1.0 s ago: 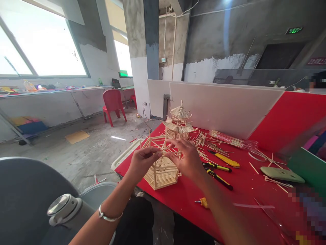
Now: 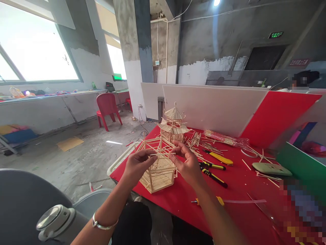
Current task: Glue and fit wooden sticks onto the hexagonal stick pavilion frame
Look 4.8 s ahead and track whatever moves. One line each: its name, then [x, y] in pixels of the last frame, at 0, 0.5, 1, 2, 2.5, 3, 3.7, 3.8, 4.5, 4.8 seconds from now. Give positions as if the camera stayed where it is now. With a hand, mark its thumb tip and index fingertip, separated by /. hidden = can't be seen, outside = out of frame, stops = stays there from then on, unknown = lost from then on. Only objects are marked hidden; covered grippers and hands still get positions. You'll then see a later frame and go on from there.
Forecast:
left hand: [158, 157]/[156, 154] [159, 158]/[156, 154] [158, 154]/[157, 155] [158, 156]/[155, 154] [159, 155]/[155, 155] [156, 158]/[151, 145] [156, 162]/[154, 169] [151, 165]/[148, 183] unknown
right hand: [171, 154]/[173, 142] [171, 154]/[173, 142] [170, 154]/[172, 142] [171, 154]/[172, 143] [171, 154]/[172, 142] [173, 159]/[179, 139] [189, 154]/[185, 160] [192, 157]/[187, 171] unknown

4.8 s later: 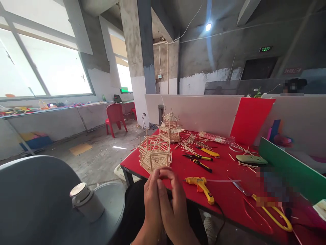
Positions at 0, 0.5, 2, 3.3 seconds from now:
yellow hot glue gun: [200, 184] [200, 182] [182, 152] [199, 170]
left hand: [158, 169]/[166, 170] [162, 163]/[161, 161] [151, 165]/[152, 165] [174, 167]/[175, 176]
right hand: [163, 180]/[161, 172] [205, 191]/[204, 186] [183, 158]/[183, 160] [204, 176]/[203, 184]

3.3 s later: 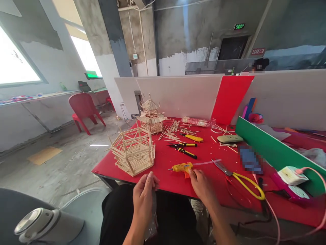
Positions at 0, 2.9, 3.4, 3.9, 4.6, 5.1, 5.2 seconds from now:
yellow hot glue gun: [185, 169] [183, 175] stops
long wooden stick: hidden [161, 157] [154, 151] [135, 139] [143, 128] [150, 145] [147, 150]
left hand: [155, 174]/[158, 183] [123, 163]/[127, 161] [123, 162]/[125, 160] [114, 146]/[113, 144] [127, 148]/[129, 151] [141, 158]/[143, 162] [137, 156]/[139, 157]
right hand: [190, 170]/[190, 178] [155, 157]/[155, 159] [158, 152]/[157, 152] [149, 137]/[149, 135] [149, 134]/[160, 119] [148, 150]/[145, 149] [149, 155]/[145, 152]

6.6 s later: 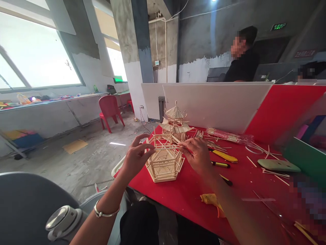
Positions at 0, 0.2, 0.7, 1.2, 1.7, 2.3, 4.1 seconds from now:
black and yellow snips: [221, 171] [221, 171] [221, 171] [221, 171] [221, 171] [221, 171] [254, 214]
long wooden stick: [169, 146] [169, 146] [169, 147] [192, 162] [208, 178] [216, 177] [228, 162]
left hand: [153, 149]/[154, 150] [153, 149]/[154, 151] [156, 148]/[156, 144] [190, 162]/[192, 166] [206, 180]/[209, 184] [205, 185]/[207, 188] [222, 174]/[215, 176]
right hand: [179, 148]/[178, 145] [178, 147]/[177, 143] [178, 146]/[179, 146] [195, 160]/[195, 161] [211, 176]/[211, 178] [235, 219]/[235, 208] outside/[239, 220]

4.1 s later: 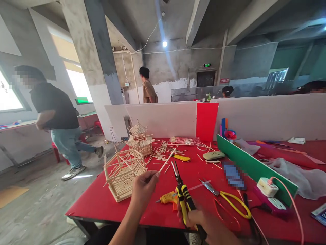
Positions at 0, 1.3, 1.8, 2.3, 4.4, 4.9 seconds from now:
long wooden stick: [166, 162] [174, 166] [175, 165] [179, 164] [176, 168] [166, 174]
left hand: [160, 172]/[160, 176] [166, 173]/[164, 183] [168, 171]/[168, 181] [174, 171]/[169, 181] [169, 175]/[167, 184] [170, 174]/[166, 184]
right hand: [188, 219]/[177, 206] [186, 222]/[174, 203] [183, 217]/[174, 188] [189, 216]/[176, 185] [190, 228]/[179, 209] [197, 213]/[180, 204]

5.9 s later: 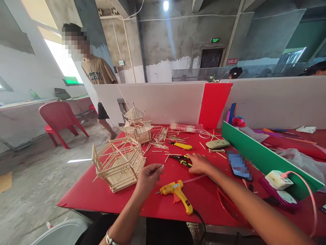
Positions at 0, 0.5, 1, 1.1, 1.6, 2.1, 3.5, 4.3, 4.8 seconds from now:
scissors with red and yellow handles: [227, 200] [226, 191] [247, 198] [270, 210] [208, 230] [222, 235] [212, 189] [179, 164] [179, 164]
long wooden stick: [160, 167] [164, 174] [162, 178] [161, 179] [165, 195] [184, 204] [175, 210] [139, 176] [115, 169]
left hand: [165, 167]/[165, 168] [170, 173]/[168, 173] [168, 178]/[166, 178] [167, 179]/[166, 178] [170, 197]/[169, 197] [195, 206]/[194, 211] [179, 194]/[178, 195] [129, 176]/[128, 178] [102, 173]/[103, 174]
right hand: [191, 171]/[187, 155] [230, 196]/[221, 182] [260, 200]/[240, 183] [281, 207]/[256, 189] [191, 226]/[188, 200] [205, 238]/[200, 208] [205, 187]/[210, 180] [164, 170]/[163, 165] [124, 163]/[129, 161]

